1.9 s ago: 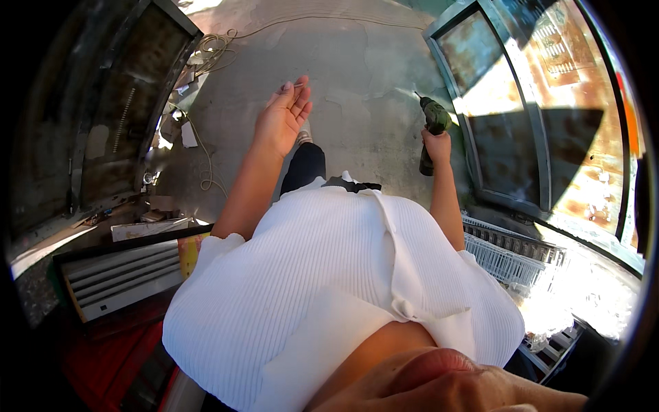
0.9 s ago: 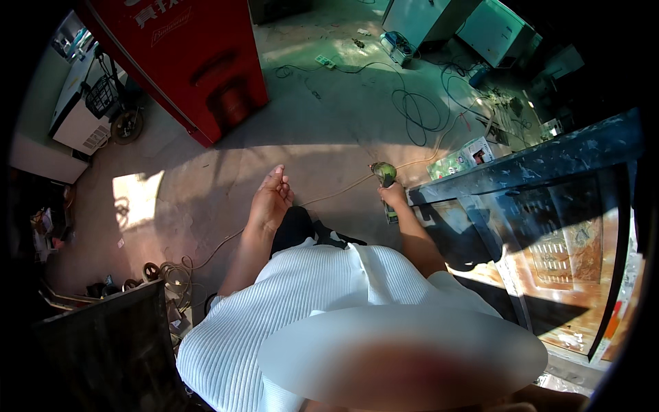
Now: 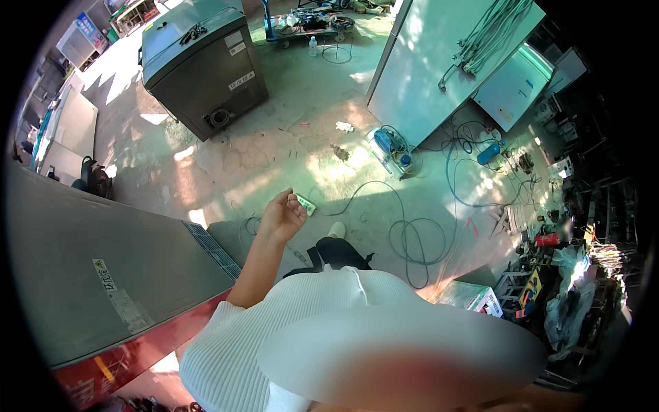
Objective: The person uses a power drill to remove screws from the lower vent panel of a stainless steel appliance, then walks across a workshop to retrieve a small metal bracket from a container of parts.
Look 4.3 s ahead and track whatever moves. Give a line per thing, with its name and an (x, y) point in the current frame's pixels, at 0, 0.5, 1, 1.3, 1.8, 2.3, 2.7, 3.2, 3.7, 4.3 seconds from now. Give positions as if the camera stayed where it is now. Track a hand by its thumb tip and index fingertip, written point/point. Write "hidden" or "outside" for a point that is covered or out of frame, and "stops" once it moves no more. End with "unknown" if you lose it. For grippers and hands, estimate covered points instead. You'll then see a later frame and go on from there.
green cordless power drill: (388, 216) (374, 86) (378, 78) (380, 74) (383, 31) (409, 41) (413, 26) (405, 8) (398, 3) (388, 24)
left hand: (288, 188)/(290, 190) (277, 61)/(279, 60) (276, 20)/(278, 19) outside outside outside outside outside outside (371, 6)/(374, 6)
right hand: (403, 312)/(404, 315) (372, 105)/(377, 105) (397, 143)/(398, 145) (374, 84)/(376, 87) (382, 40)/(384, 43) (407, 46)/(410, 49) (414, 30)/(415, 33) (406, 11)/(408, 14) (400, 4)/(402, 7) (392, 27)/(393, 25)

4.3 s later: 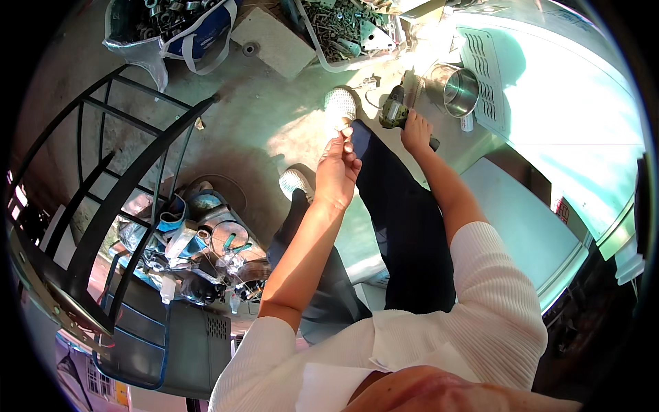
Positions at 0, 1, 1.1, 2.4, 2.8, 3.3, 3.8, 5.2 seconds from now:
green cordless power drill: (395, 111) hidden hidden (376, 98) stops
long thin metal screw: hidden hidden hidden hidden hidden (334, 24) (337, 31) (355, 46)
left hand: (334, 135)/(347, 135) (385, 76)/(394, 75) (387, 83)/(396, 82) (318, 71)/(323, 70) (318, 70)/(323, 68) (317, 68)/(323, 67) (323, 67)/(328, 66) (325, 70)/(329, 64)
right hand: (405, 128)/(412, 111) (391, 115)/(402, 98) (391, 115)/(402, 98) (345, 50)/(346, 42) (338, 28)/(337, 23) (335, 28)/(335, 21) (337, 31)/(337, 27) (362, 43)/(359, 42)

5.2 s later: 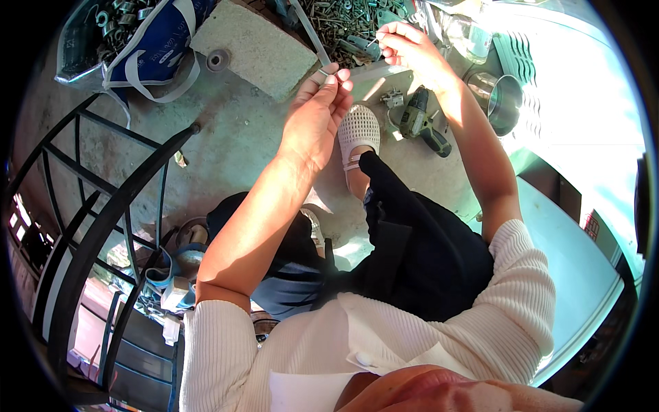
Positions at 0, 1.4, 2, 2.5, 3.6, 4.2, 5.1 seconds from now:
small silver screw: (324, 73) (350, 74) (353, 77) (355, 81) (349, 79) (332, 80) hidden
long thin metal screw: (373, 42) (360, 79) (359, 80) (359, 83) (354, 80) (386, 37) hidden
left hand: (331, 78)/(336, 69) (346, 81)/(356, 78) (350, 84)/(361, 76) (354, 84)/(362, 75) (353, 85)/(360, 80) (337, 82)/(346, 77) unknown
right hand: (382, 37)/(378, 36) (374, 89)/(370, 81) (377, 91)/(374, 83) (376, 93)/(372, 85) (370, 99)/(371, 91) (377, 39)/(379, 35) (374, 24)/(365, 19)

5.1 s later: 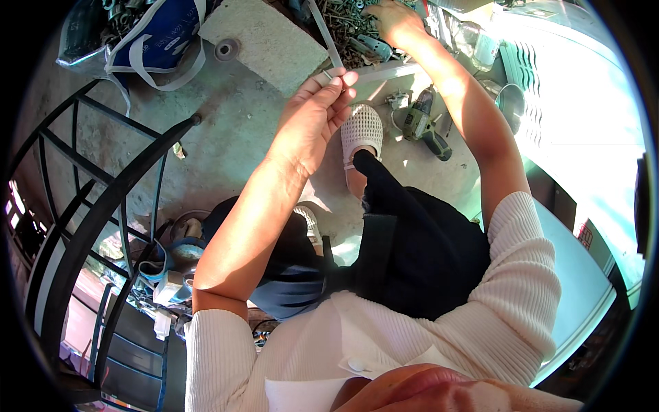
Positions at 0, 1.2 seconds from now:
right hand: (386, 24)/(377, 18) (357, 8)/outside

